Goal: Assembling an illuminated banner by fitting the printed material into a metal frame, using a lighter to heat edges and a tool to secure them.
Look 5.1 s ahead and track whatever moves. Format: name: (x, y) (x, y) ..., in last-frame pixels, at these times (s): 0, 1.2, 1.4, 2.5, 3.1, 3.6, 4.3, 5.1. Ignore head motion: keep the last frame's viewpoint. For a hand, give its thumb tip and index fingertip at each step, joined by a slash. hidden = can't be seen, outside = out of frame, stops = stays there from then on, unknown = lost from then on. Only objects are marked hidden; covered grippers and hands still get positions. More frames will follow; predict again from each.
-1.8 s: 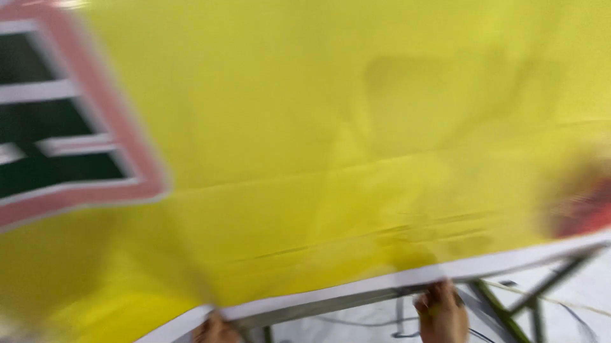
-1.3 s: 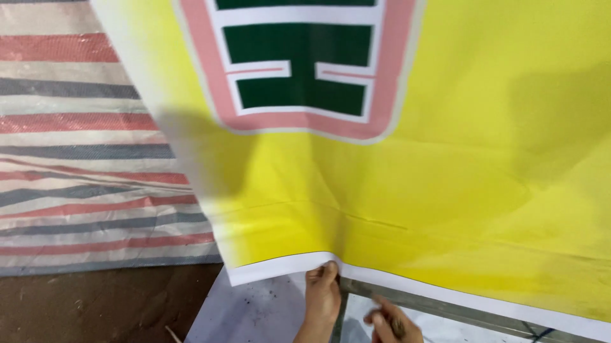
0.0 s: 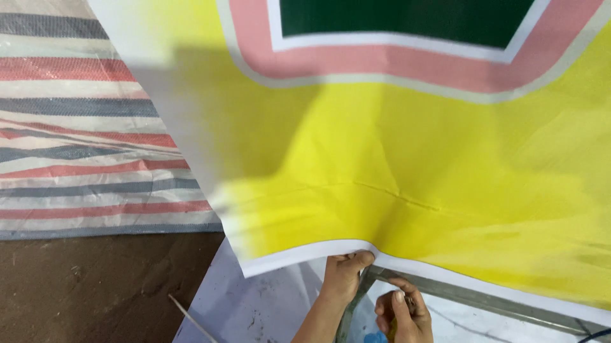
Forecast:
yellow printed banner: (363, 143) (365, 189) (378, 190) (361, 179) stops
yellow lighter: (392, 329) outside outside outside outside outside stops
translucent white glue stick: hidden outside outside (373, 326) (385, 342) outside outside outside
left hand: (373, 253)/(368, 236) (359, 258)/(350, 247) (360, 260)/(352, 243) (372, 333)/(378, 327) outside/(382, 341) outside outside outside
right hand: (397, 288)/(390, 282) outside outside outside/(396, 327) outside/(393, 337) outside outside outside

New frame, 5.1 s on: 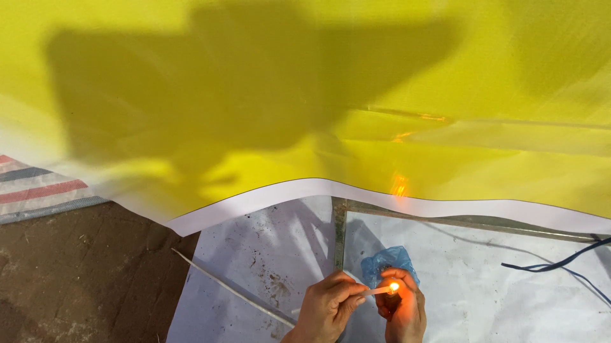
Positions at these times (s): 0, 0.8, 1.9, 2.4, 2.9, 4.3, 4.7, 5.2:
yellow printed banner: (305, 107) (305, 107) (305, 107) (305, 107) (305, 107) (306, 127) (301, 131) (310, 132)
yellow lighter: (391, 302) (389, 300) (390, 295) (398, 276) (391, 276) hidden hidden hidden
left hand: (366, 295)/(367, 287) (356, 292)/(365, 291) (359, 290)/(363, 283) (360, 288)/(362, 284) (356, 283)/(367, 276) (338, 218)/(339, 213) (326, 216)/(323, 223) (341, 220)/(345, 236)
right hand: (396, 287)/(383, 277) (394, 284)/(380, 278) (411, 275)/(379, 271) (386, 270)/(398, 255) (358, 293)/(355, 278) (375, 233)/(366, 234) (371, 233)/(368, 260) (379, 216)/(375, 220)

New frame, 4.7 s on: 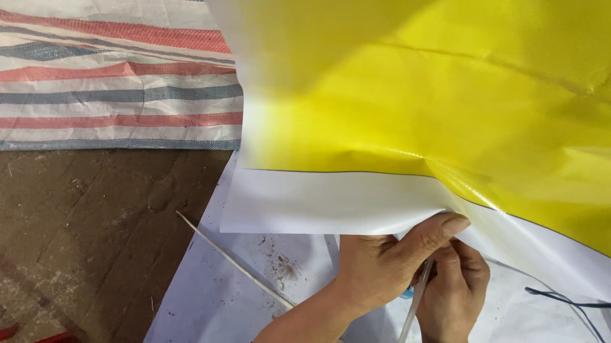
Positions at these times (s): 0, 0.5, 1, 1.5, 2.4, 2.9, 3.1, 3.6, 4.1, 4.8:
yellow printed banner: (425, 114) (423, 118) (421, 120) (421, 122) (417, 120) (337, 110) (347, 103) (341, 106) (340, 100) (342, 99)
translucent white glue stick: (416, 300) (444, 306) (475, 305) (471, 300) (415, 308) (401, 310) stops
left hand: (458, 220)/(448, 227) (457, 226)/(450, 243) (457, 231)/(455, 239) (461, 237)/(460, 245) (444, 225)/(433, 226) (393, 193)/(394, 189) (390, 192)/(390, 187) (401, 209)/(398, 188) (423, 193)/(417, 181) (400, 200)/(397, 199)
right hand: (440, 239)/(434, 267) (451, 222)/(449, 227) (479, 229)/(466, 235) (482, 233)/(471, 234) (419, 257)/(419, 268) (424, 264)/(430, 253) (470, 231)/(472, 222) (475, 221)/(467, 241) (464, 211)/(461, 246) (418, 253)/(431, 266)

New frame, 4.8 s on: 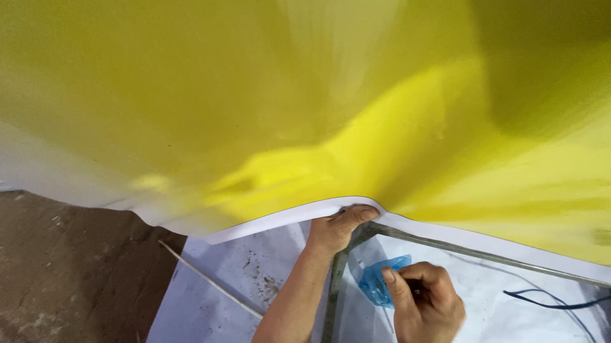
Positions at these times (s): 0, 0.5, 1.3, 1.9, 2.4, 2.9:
yellow printed banner: (315, 114) (472, 106) (337, 94) (367, 91) (359, 91) (350, 92)
left hand: (374, 213)/(372, 212) (345, 208)/(336, 187) (377, 215)/(370, 180) (375, 204)/(367, 181) (398, 212)/(393, 218) (387, 218)/(370, 231)
right hand: (388, 268)/(402, 279) (375, 210)/(410, 244) (393, 221)/(434, 244) (385, 247)/(410, 259) (407, 294)/(425, 298) (393, 297)/(403, 303)

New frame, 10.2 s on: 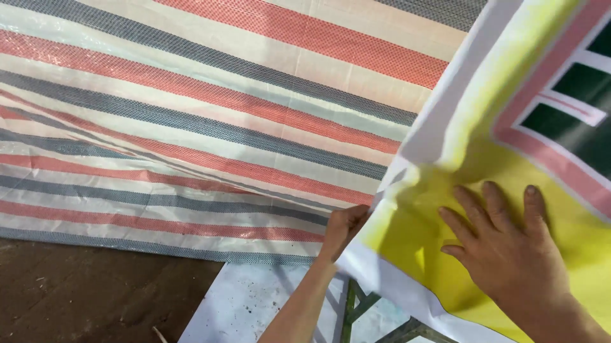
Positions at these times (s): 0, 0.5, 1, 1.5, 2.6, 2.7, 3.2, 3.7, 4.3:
yellow printed banner: (511, 181) (515, 181) (500, 185) (488, 189) (476, 197) (476, 199) (478, 200) (497, 193) (530, 187)
left hand: (375, 216)/(372, 224) (383, 240)/(372, 202) (373, 251)/(379, 257) (399, 265)/(406, 279) (414, 298)/(412, 305) (413, 299)/(412, 304) (398, 304)/(396, 296) (408, 288)/(398, 307) (421, 281)/(360, 253)
right hand: (443, 247)/(448, 206) (429, 268)/(420, 224) (431, 271)/(418, 228) (427, 272)/(413, 228) (448, 312)/(443, 318) (446, 312)/(442, 321) (447, 323)/(441, 323) (465, 318)/(445, 297) (459, 235)/(454, 191)

